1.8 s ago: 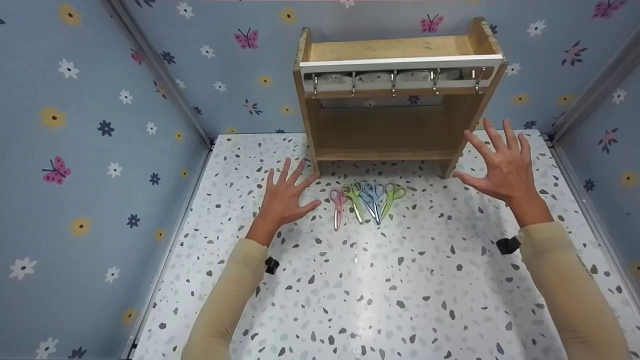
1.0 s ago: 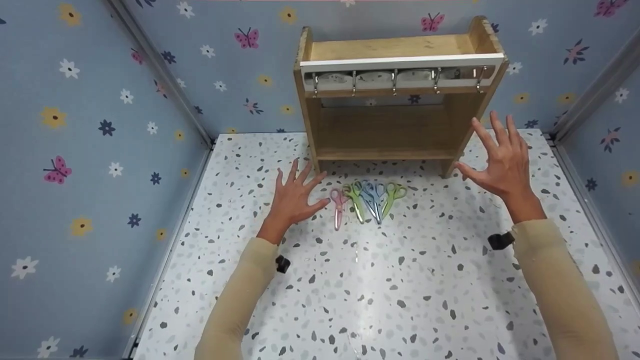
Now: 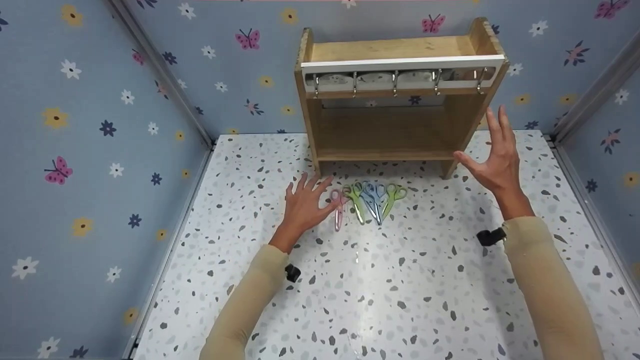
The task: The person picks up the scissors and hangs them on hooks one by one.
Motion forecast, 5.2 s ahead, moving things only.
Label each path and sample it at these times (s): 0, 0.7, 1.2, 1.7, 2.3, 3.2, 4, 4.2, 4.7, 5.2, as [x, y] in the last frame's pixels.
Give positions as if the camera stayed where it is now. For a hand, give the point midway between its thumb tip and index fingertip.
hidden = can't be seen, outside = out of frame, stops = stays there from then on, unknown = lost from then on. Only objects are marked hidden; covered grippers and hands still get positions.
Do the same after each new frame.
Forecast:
left hand: [328, 185] [330, 187] [332, 192] [333, 198] [331, 206] [333, 207] [327, 209] stops
right hand: [463, 127] [470, 118] [471, 117] [471, 115] [471, 112] [469, 110] [467, 115] stops

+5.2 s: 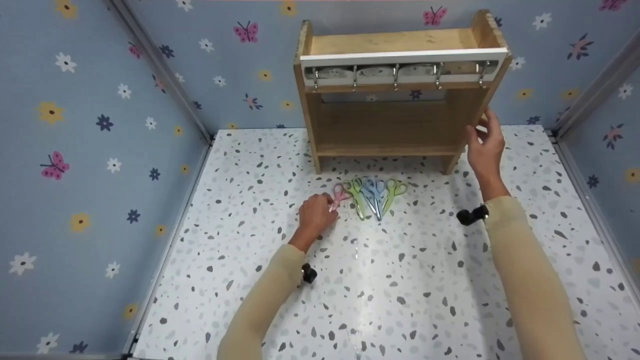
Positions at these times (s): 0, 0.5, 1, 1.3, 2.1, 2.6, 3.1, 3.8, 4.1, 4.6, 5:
pink scissors: [338, 198] [337, 197] [334, 196] [333, 196] [332, 194] [332, 194] [331, 191] [331, 182] [332, 179] [331, 171] [332, 165]
left hand: [325, 203] [324, 202] [322, 200] [321, 198] [319, 198] [318, 196] [318, 194] [319, 188] [318, 186] [318, 178] [319, 173]

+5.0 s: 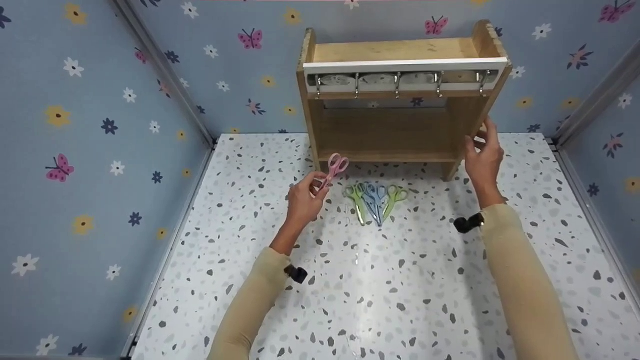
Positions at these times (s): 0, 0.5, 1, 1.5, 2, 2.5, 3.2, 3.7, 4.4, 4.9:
pink scissors: [333, 171] [332, 161] [333, 152] [332, 145] [331, 139] [331, 129] [326, 117] stops
left hand: [320, 178] [320, 169] [321, 161] [320, 155] [319, 149] [319, 140] [315, 129] stops

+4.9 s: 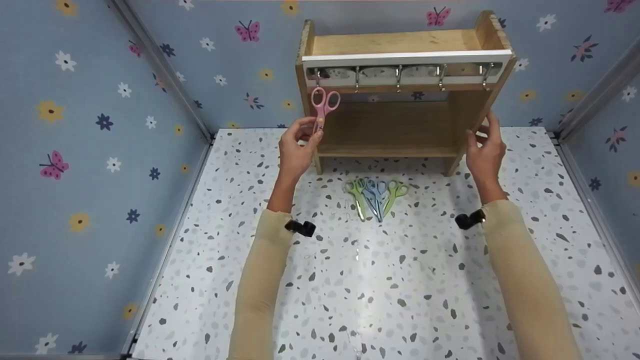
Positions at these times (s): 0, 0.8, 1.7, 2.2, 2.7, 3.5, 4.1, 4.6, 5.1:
left hand: [312, 121] [312, 122] [310, 127] [309, 132] [307, 140] [312, 155] [317, 161] [326, 167] [335, 176]

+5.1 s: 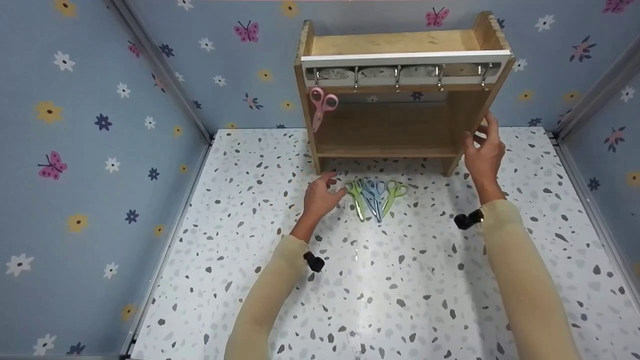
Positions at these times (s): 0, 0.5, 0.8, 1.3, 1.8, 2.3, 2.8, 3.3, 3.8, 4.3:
left hand: [334, 176] [341, 186] [344, 191] [348, 196] [351, 200] [351, 200] [349, 198] [345, 197] stops

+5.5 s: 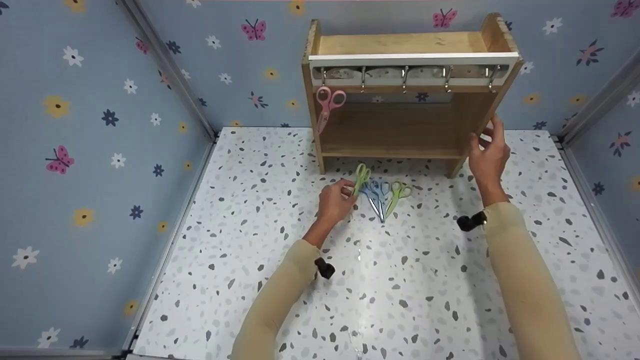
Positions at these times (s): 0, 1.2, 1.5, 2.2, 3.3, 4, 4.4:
green scissors: [359, 182] [367, 165] [368, 161] [371, 148] [369, 130] [367, 124] [368, 118]
left hand: [350, 187] [354, 173] [355, 169] [357, 159] [356, 142] [354, 136] [356, 131]

